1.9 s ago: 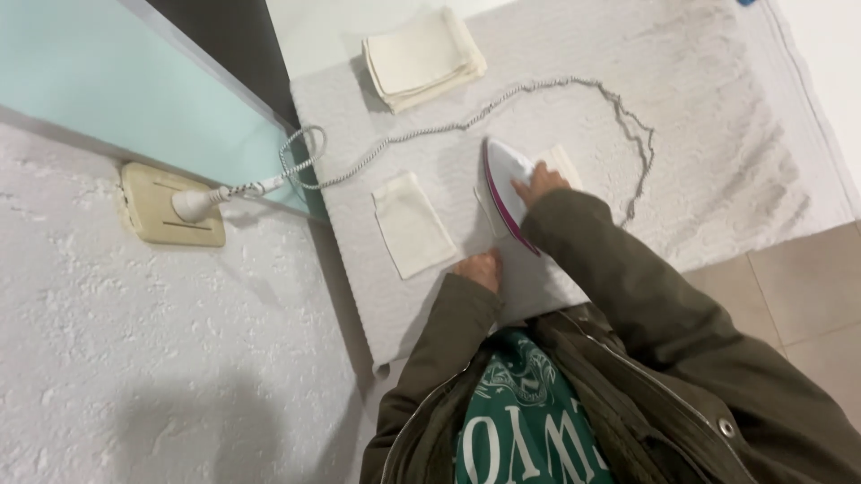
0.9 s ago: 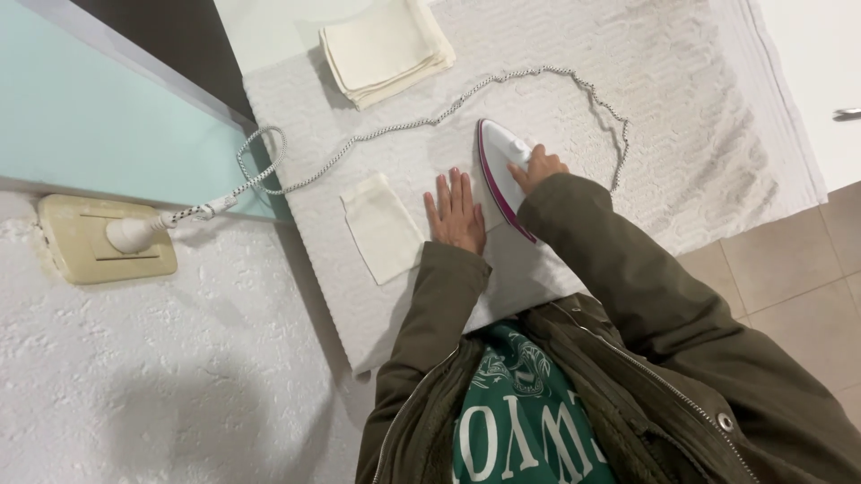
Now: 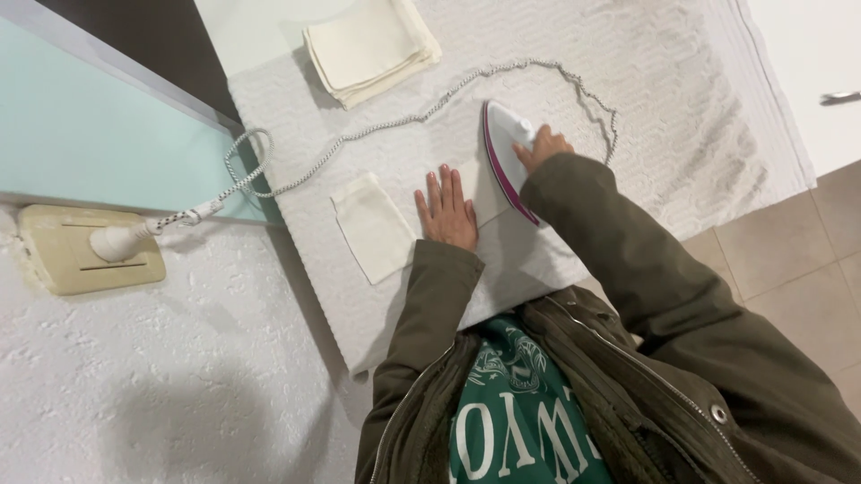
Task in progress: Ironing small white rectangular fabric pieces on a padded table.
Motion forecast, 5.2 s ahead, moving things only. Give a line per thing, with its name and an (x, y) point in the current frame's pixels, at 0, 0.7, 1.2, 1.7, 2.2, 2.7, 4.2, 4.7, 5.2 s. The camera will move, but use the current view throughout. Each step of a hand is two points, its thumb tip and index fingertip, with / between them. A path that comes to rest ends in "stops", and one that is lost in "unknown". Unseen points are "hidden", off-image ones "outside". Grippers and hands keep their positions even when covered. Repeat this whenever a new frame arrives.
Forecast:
white and magenta iron: (517, 157) (535, 157) (569, 150) (540, 171) (528, 172) stops
white rectangular fabric piece: (480, 188) (480, 188) (480, 188) (480, 188) (480, 188) (480, 188) (480, 188) (509, 180) (508, 178)
left hand: (469, 201)/(453, 170) (468, 201)/(452, 169) (467, 202)/(452, 170) (487, 200)/(471, 166) (501, 188)/(488, 155) (501, 188)/(488, 154) (460, 180)/(450, 188) (460, 176)/(451, 176) (450, 177)/(445, 184)
right hand: (515, 151)/(541, 145) (535, 144)/(562, 139) (568, 138)/(594, 136) (541, 157)/(566, 149) (529, 163)/(555, 158) stops

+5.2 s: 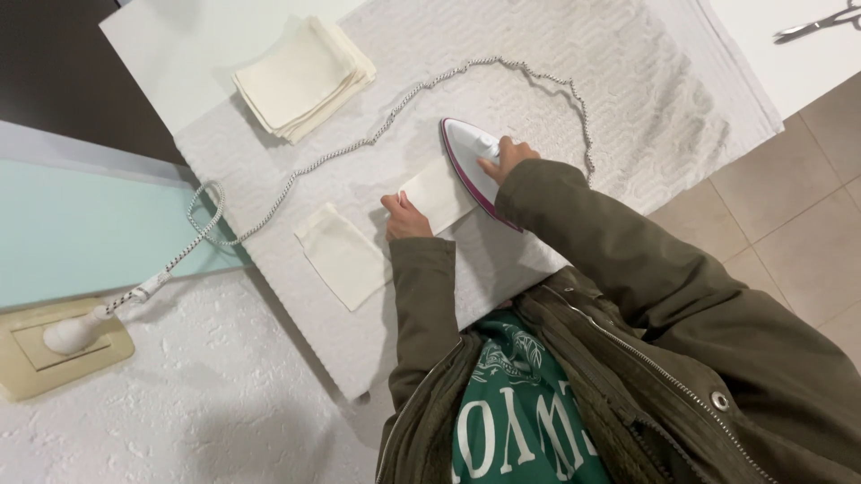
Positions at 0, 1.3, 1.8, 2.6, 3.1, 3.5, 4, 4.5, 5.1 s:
white and magenta iron: (480, 167) (468, 170) (427, 194) (463, 171) (526, 120) (536, 119) (536, 119) (522, 147) (455, 176)
white rectangular fabric piece: (445, 190) (443, 193) (443, 193) (443, 193) (443, 193) (441, 185) (426, 196) stops
left hand: (402, 193)/(398, 200) (409, 216)/(378, 199) (413, 249)/(403, 236) (420, 233)/(389, 220) (407, 196)/(393, 195) (401, 197)/(393, 193) (425, 247)/(425, 239) (438, 261)/(429, 239) (399, 217)/(386, 217)
right hand: (479, 163)/(504, 153) (463, 160)/(486, 150) (422, 192)/(445, 178) (456, 169)/(480, 159) (520, 120)/(535, 83) (463, 161)/(445, 150) (523, 161)/(495, 154) (516, 144)/(542, 130) (452, 181)/(477, 169)

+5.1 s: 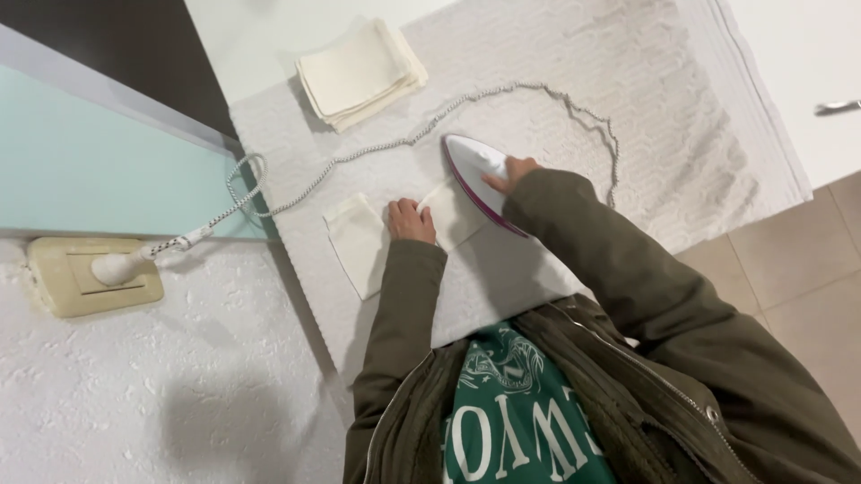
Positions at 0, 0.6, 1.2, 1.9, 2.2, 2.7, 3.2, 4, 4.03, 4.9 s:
white and magenta iron: (487, 180) (457, 189) (444, 194) (487, 183) (538, 158) (580, 126) stops
white rectangular fabric piece: (459, 210) (459, 210) (459, 210) (459, 210) (459, 210) (459, 210) (462, 181) (408, 133) (402, 125) (357, 39)
white rectangular fabric piece: (358, 245) (358, 245) (358, 245) (358, 245) (358, 245) (358, 245) (358, 245) (358, 245) (358, 245) (358, 163)
left hand: (427, 209)/(415, 207) (439, 265)/(440, 256) (446, 266)/(446, 260) (442, 269)/(444, 259) (437, 247)/(441, 232) (440, 226)/(425, 198) (441, 223)/(426, 195) (379, 147)/(369, 143) (369, 134)/(359, 129) (372, 173)/(356, 162)
right hand: (484, 184)/(509, 177) (456, 198)/(481, 190) (445, 204)/(471, 195) (482, 184)/(509, 175) (537, 152)/(562, 147) (489, 180)/(490, 175) (460, 223)/(459, 216) (443, 113)/(435, 92) (436, 95)/(430, 76) (395, 182)/(395, 158)

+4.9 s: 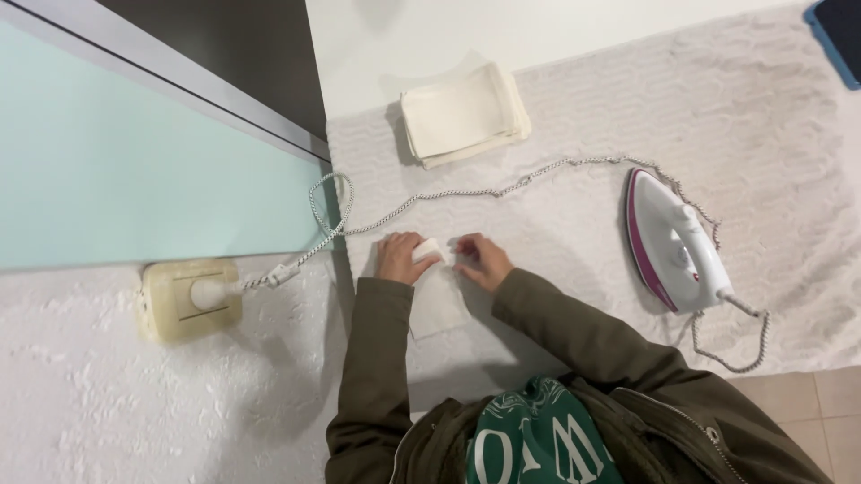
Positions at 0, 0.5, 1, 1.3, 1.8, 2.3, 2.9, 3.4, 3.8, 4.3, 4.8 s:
white and magenta iron: (673, 242) (673, 242) (673, 242) (673, 242) (645, 248) (568, 270) (524, 273) (514, 281) (510, 276) (504, 284) (499, 281)
white rectangular fabric piece: (433, 286) (488, 314) (529, 310) (550, 330) stops
left hand: (435, 258)/(422, 244) (451, 279)/(454, 269) (501, 302)/(493, 283) (495, 309)/(486, 276) (499, 315)/(483, 278) (502, 314)/(483, 276) (499, 317)/(481, 279) (468, 323)/(473, 314) (472, 329)/(477, 321) (464, 339)/(472, 330) (470, 350)/(455, 322)
right hand: (455, 268)/(460, 244) (524, 286)/(522, 275) (511, 294)/(520, 257) (510, 296)/(519, 258) (649, 244)/(673, 230) (563, 269)/(584, 267) (518, 276)/(543, 272) (510, 284)/(532, 277) (503, 284)/(527, 281) (497, 289)/(523, 286) (494, 287)/(519, 285)

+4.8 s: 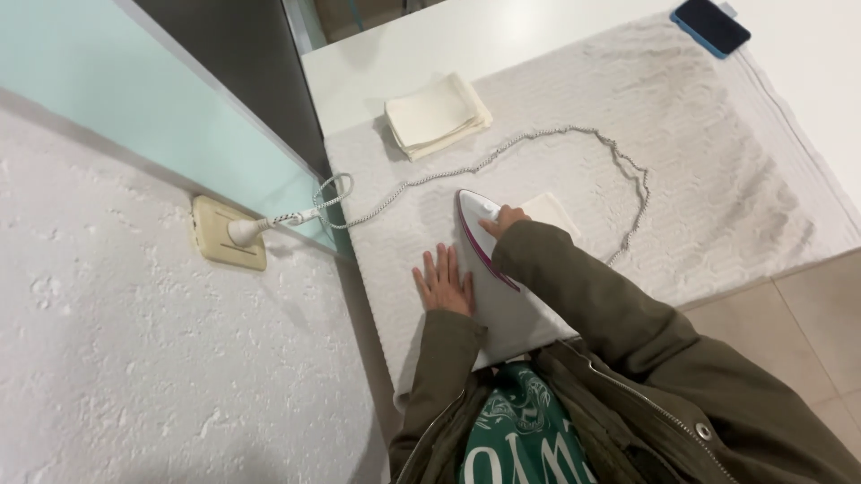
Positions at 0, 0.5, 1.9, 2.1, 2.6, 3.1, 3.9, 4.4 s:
white and magenta iron: (488, 234) (495, 247) (490, 232) (496, 243) (492, 236) (493, 235) (506, 232) (517, 218)
left hand: (470, 276)/(452, 249) (471, 274)/(452, 248) (469, 273)/(450, 247) (469, 272)/(449, 246) (467, 272)/(449, 246) (467, 273)/(449, 246) (468, 269)/(449, 244) (496, 245)/(485, 219)
right hand: (482, 227)/(504, 228) (487, 235)/(510, 232) (487, 226)/(511, 226) (490, 232)/(514, 227) (485, 224)/(508, 227) (488, 230)/(514, 230) (499, 226)/(526, 222) (507, 207)/(533, 207)

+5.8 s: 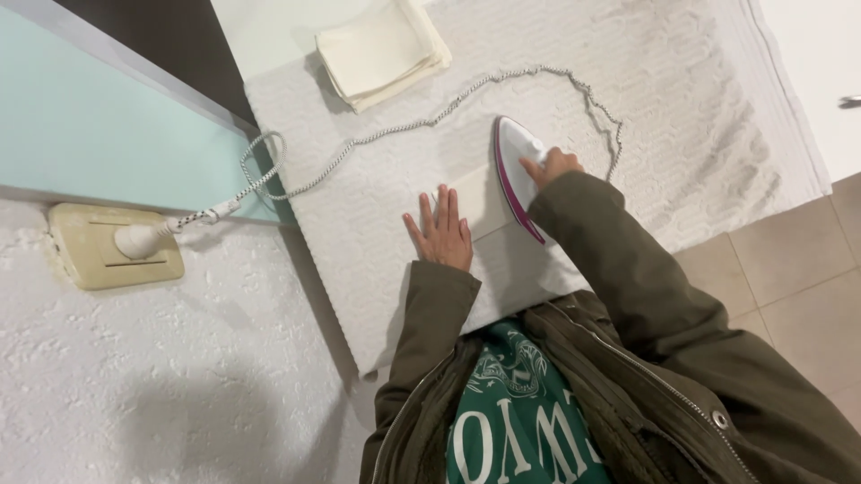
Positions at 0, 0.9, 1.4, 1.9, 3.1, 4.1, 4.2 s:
white and magenta iron: (527, 175) (582, 154) (624, 130) (624, 130) (482, 180) (472, 204) (464, 198)
white rectangular fabric piece: (482, 202) (507, 205) (527, 203) (534, 216) (490, 221) stops
left hand: (463, 219)/(451, 189) (484, 201)/(466, 183) (518, 183)/(510, 172) (489, 209)/(483, 195) (444, 209)/(443, 217) (437, 219)/(432, 217) (439, 221)/(434, 218)
right hand: (520, 157)/(546, 162) (569, 143)/(595, 135) (523, 210)/(531, 187) (528, 179)/(523, 170) (475, 187)/(499, 175) (466, 213)/(489, 196) (461, 207)/(485, 195)

